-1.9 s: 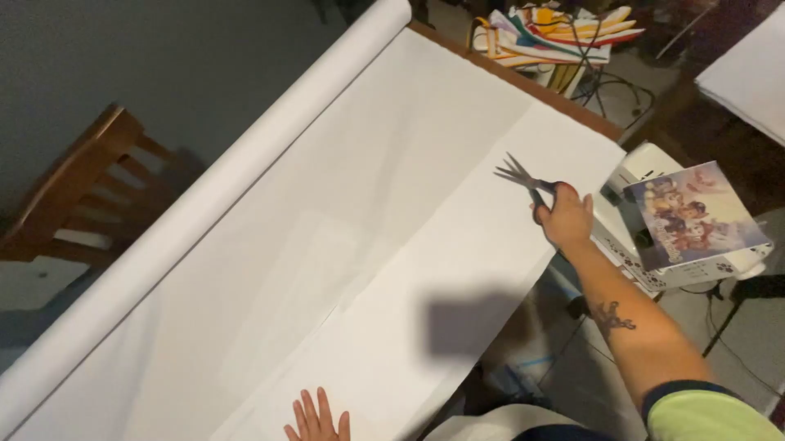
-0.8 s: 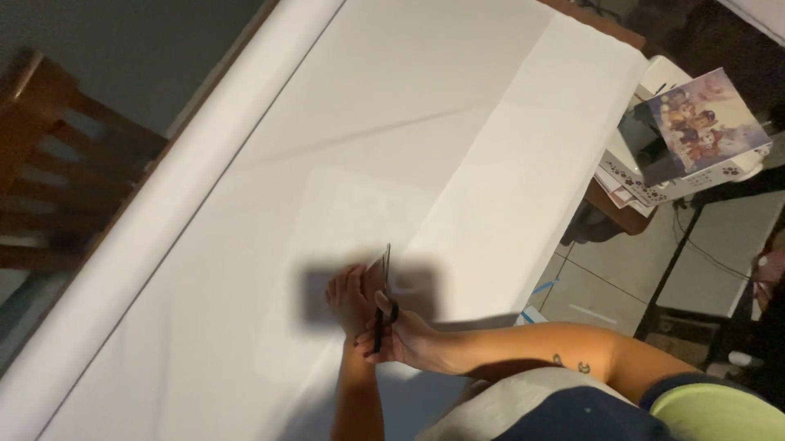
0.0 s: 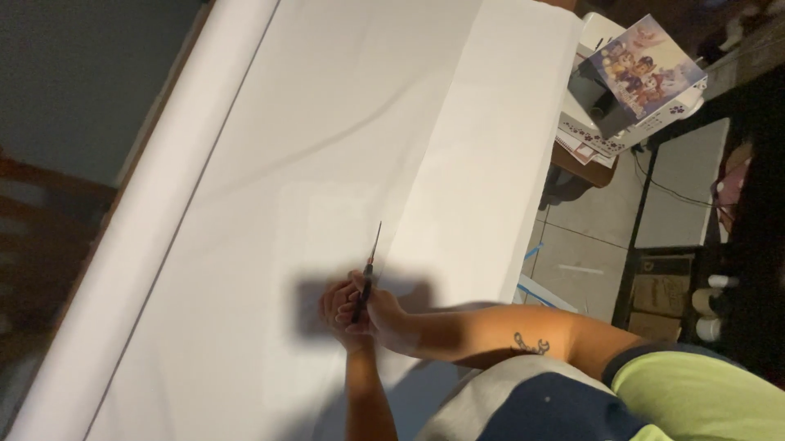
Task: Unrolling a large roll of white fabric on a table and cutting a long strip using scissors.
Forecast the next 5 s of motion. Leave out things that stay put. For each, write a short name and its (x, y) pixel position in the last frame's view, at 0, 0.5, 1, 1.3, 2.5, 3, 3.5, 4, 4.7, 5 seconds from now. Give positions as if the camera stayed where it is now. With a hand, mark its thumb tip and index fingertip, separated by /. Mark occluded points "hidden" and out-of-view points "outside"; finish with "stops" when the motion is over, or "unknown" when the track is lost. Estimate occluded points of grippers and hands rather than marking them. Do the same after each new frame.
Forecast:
black and red scissors: (369, 269) (368, 267) (370, 260) (369, 254) (382, 232) (385, 230) (386, 219) (390, 210) (391, 204) (397, 196)
left hand: (361, 286)/(359, 298) (354, 287)/(357, 299) (343, 290)/(353, 288) (346, 291)/(352, 289) (358, 284)/(361, 289) (357, 284)/(361, 288) (355, 285)/(359, 288) (356, 285)/(359, 289) (386, 247)/(373, 216) (386, 251)/(369, 221)
right hand: (350, 267)/(348, 297) (351, 269)/(345, 294) (352, 260)/(344, 289) (352, 253)/(347, 286) (366, 231)/(362, 262) (368, 234)/(365, 260) (371, 224)/(367, 248) (376, 211)/(371, 237) (381, 202)/(376, 227) (385, 195)/(375, 226)

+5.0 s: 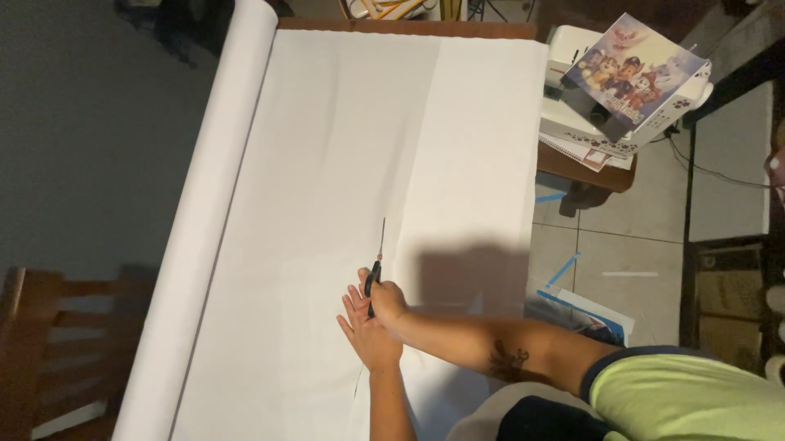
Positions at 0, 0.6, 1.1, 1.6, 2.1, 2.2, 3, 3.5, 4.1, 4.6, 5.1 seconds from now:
black and red scissors: (377, 266) (381, 251) (385, 239) (389, 225) (394, 217) (395, 208) (401, 193) (405, 180) (407, 170) (411, 155) (412, 147)
right hand: (364, 268)/(361, 298) (368, 253)/(362, 275) (369, 240)/(365, 269) (374, 228)/(371, 249) (380, 221)/(375, 243) (383, 210)/(375, 228) (388, 196)/(384, 218) (396, 182)/(385, 199) (395, 170)/(389, 193) (397, 159)/(394, 182) (399, 149)/(393, 167)

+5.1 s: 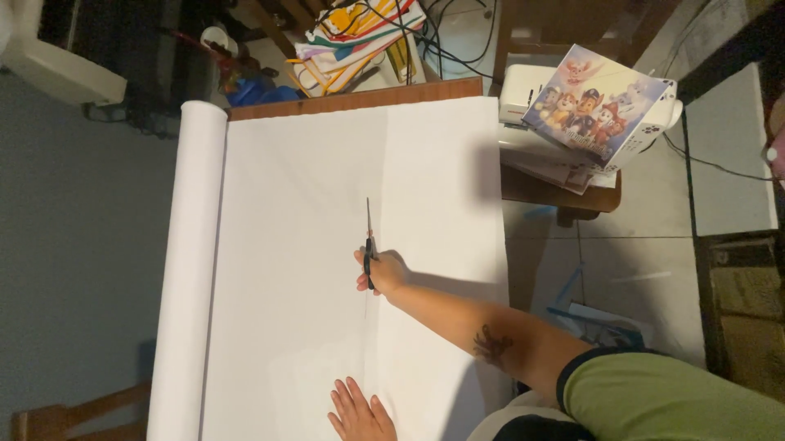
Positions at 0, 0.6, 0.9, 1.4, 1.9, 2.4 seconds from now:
black and red scissors: (369, 243) (369, 230) (368, 221) (368, 210) (369, 199) (370, 187)
right hand: (356, 251)/(354, 265) (356, 237)/(355, 258) (358, 223)/(353, 239) (358, 214)/(355, 231) (357, 204)/(358, 224) (357, 192)/(358, 209)

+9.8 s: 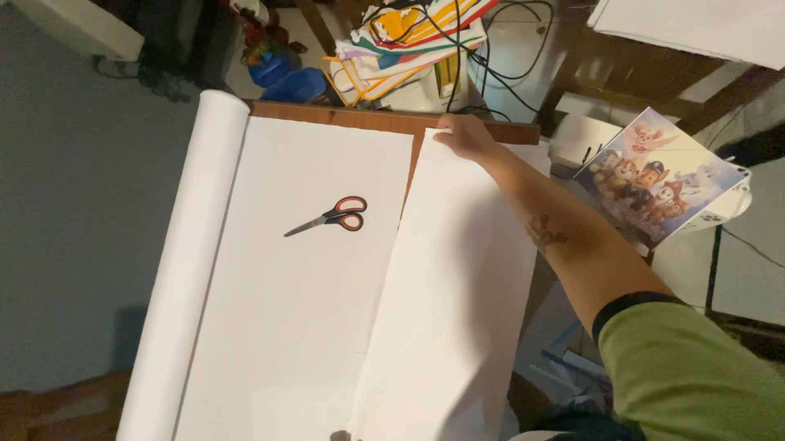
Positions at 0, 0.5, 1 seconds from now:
right hand: (432, 136)/(437, 127) (442, 150)/(447, 132) (441, 146)/(445, 137)

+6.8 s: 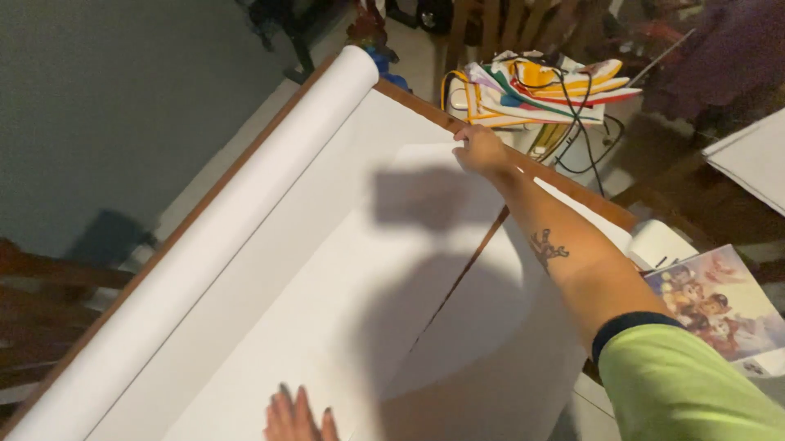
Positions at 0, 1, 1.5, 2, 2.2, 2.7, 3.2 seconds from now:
black and red scissors: hidden (392, 188) (350, 191) (360, 171) stops
long white fabric strip: (337, 325) (326, 342) (319, 352) (320, 342) (316, 339) (319, 334) (329, 325)
right hand: (455, 151)/(455, 140) (390, 196)/(392, 194) (358, 202)/(354, 204) (436, 252)/(442, 230) (469, 275)/(457, 245) (459, 232)/(455, 231) (444, 158)/(445, 155)

